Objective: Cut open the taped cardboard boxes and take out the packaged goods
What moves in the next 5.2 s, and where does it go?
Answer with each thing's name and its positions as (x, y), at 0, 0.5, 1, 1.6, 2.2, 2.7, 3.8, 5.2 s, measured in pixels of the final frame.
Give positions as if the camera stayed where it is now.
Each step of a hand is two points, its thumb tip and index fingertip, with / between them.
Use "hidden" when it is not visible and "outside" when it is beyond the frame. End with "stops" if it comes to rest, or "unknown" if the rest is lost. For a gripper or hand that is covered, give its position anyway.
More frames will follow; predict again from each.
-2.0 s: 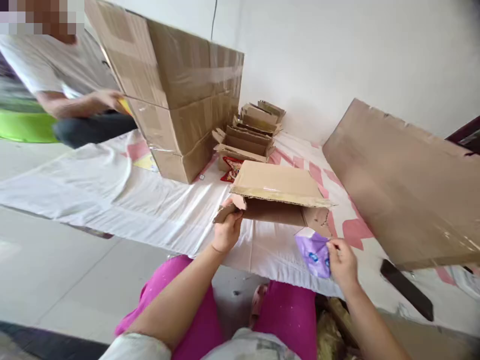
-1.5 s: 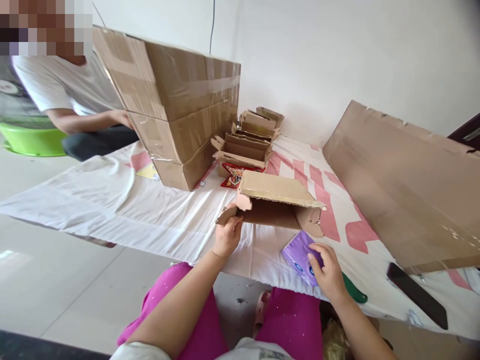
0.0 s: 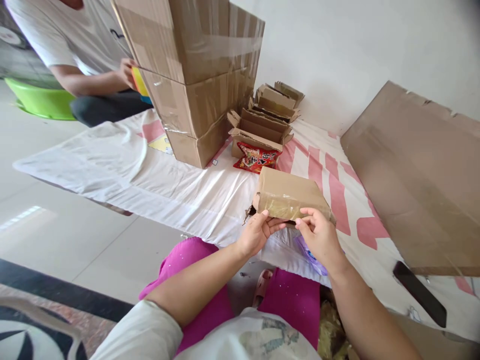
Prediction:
small cardboard box with torn flaps: (291, 199) (289, 200) (292, 199) (289, 198) (283, 193) (285, 195) (280, 194) (274, 195)
left hand: (270, 210)/(281, 208) (272, 215)/(284, 215) (272, 216)/(285, 220) (274, 216)/(287, 218) (265, 203)/(277, 206) (267, 205)/(279, 209) (269, 207)/(281, 212) (253, 200)/(265, 202)
right hand: (298, 219)/(301, 212) (291, 208)/(293, 214) (292, 221)/(291, 225) (290, 216)/(291, 222) (286, 237)/(293, 232) (291, 217)/(294, 210) (291, 213)/(286, 217) (313, 210)/(311, 198)

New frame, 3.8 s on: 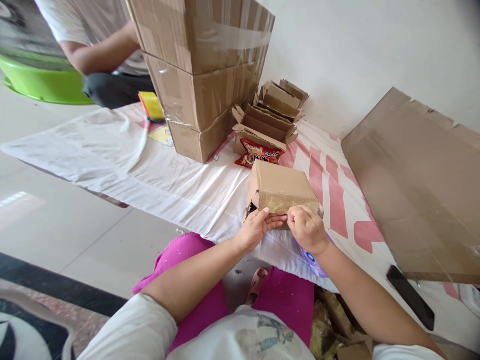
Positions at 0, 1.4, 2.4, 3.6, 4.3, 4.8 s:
small cardboard box with torn flaps: (283, 194) (276, 194) (275, 191) (277, 191) (271, 191) (268, 190)
left hand: (272, 206)/(283, 212) (255, 198)/(266, 201) (252, 197)/(267, 199) (255, 198)/(272, 201) (245, 192)/(264, 191) (243, 192)/(263, 192)
right hand: (293, 214)/(288, 217) (316, 211)/(314, 200) (261, 203)/(261, 194) (265, 194)/(265, 198) (266, 245)/(273, 249) (290, 207)/(286, 198)

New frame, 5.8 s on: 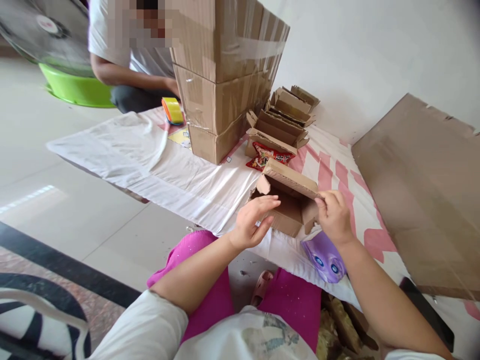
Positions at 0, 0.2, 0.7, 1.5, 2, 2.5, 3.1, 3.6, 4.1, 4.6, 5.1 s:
small cardboard box with torn flaps: (289, 200) (291, 195) (293, 195) (282, 198) (281, 197) (282, 197) (283, 196) (284, 196) (285, 195) (265, 182) (256, 166)
left hand: (273, 218)/(275, 205) (265, 222)/(259, 201) (263, 198)/(270, 197) (257, 192)/(254, 178) (261, 192)/(258, 181) (261, 192)/(259, 181) (260, 190)/(257, 180) (260, 190)/(259, 180) (257, 193)/(258, 177) (235, 184)/(241, 185) (248, 202)/(252, 183)
right hand: (319, 198)/(313, 196) (331, 185)/(327, 182) (330, 178)/(333, 178) (306, 207)/(304, 196) (298, 196)/(294, 201) (302, 193)/(298, 196) (315, 201)/(307, 192) (311, 214)/(316, 196) (288, 225)/(284, 216) (317, 274)/(302, 271) (340, 295)/(337, 286)

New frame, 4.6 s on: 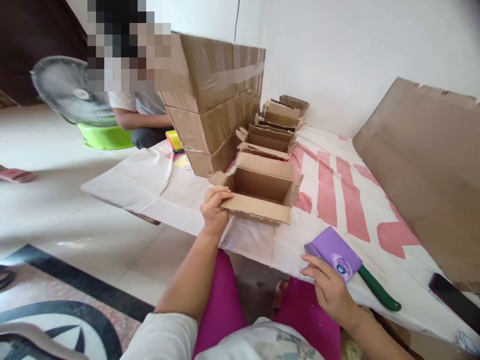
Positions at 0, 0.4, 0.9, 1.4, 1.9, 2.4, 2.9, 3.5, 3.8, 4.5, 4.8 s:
small cardboard box with torn flaps: (259, 190) (250, 177) (250, 177) (250, 177) (250, 177) (250, 177) (250, 177) (261, 164) (264, 161) (272, 150) (274, 148)
purple tissue pack: (334, 254) (334, 254) (338, 252) (353, 156) (309, 231) (239, 206) (244, 198) (248, 190) (253, 186) (265, 171) (268, 169)
left hand: (227, 196)/(233, 197) (241, 211)/(239, 194) (327, 244)/(322, 230) (351, 150)/(341, 140) (293, 239)/(290, 208) (232, 216)/(210, 203) (243, 207)/(223, 190) (244, 200)/(228, 180) (248, 195)/(236, 178) (265, 178)/(254, 165) (272, 186)/(257, 167)
right hand: (318, 276)/(302, 274) (349, 297)/(344, 288) (349, 277)/(345, 261) (363, 163)/(360, 159) (322, 242)/(316, 227) (286, 236)/(283, 234) (287, 238)/(284, 240) stops

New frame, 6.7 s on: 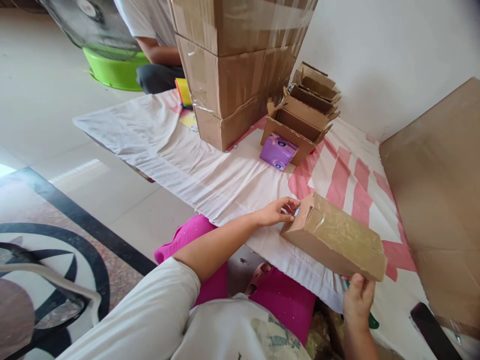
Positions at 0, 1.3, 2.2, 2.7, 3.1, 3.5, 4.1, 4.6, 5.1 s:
small cardboard box with yellowish tape: (334, 238) (333, 237) (339, 237) (339, 237) (339, 237) (339, 237) (325, 228) stops
green utility knife: (373, 321) (373, 321) (373, 321) (373, 321) (373, 321) (373, 321) (373, 321) (353, 284) (405, 260)
small white label scrap: (295, 212) (296, 209) (325, 283) (352, 292) (392, 328) outside hidden hidden hidden
left hand: (294, 221)/(300, 208) (295, 212)/(294, 211) (312, 282)/(321, 291) (314, 279)/(319, 288) (313, 278)/(319, 287) (318, 292)/(329, 300) (300, 213)/(293, 207) (293, 206)/(289, 204) (291, 207)/(291, 205)
right hand: (357, 273)/(355, 274) (356, 272)/(353, 275) (333, 287)/(328, 287) (361, 296)/(359, 301) unknown

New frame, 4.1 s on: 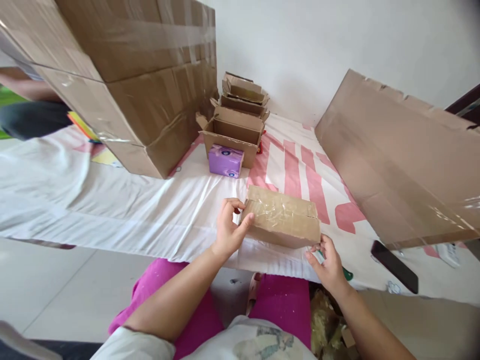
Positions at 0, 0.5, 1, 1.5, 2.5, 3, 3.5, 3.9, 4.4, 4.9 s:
small cardboard box with yellowish tape: (281, 217) (275, 217) (275, 218) (269, 222) (276, 219) (273, 224) (267, 239) (276, 225) (275, 228) (271, 217)
green utility knife: (347, 273) (325, 253) (342, 217) (258, 203) (320, 216) (322, 233) (325, 254) (327, 273) (327, 273) hidden
left hand: (254, 213)/(247, 210) (246, 209)/(244, 209) (244, 211)/(245, 209) (242, 211)/(245, 209) (242, 210)/(244, 209) (242, 213)/(247, 205) (236, 240)/(240, 247) (261, 237)/(262, 223) (252, 225)/(238, 196) (253, 222)/(237, 201)
right hand: (307, 251)/(313, 234) (321, 253)/(322, 243) (340, 223)/(336, 207) (275, 204)/(261, 191) (330, 219)/(318, 209) (313, 234)/(314, 235) (313, 247)/(309, 235) (282, 250)/(273, 233) (272, 255)/(273, 230) (291, 230)/(294, 214)

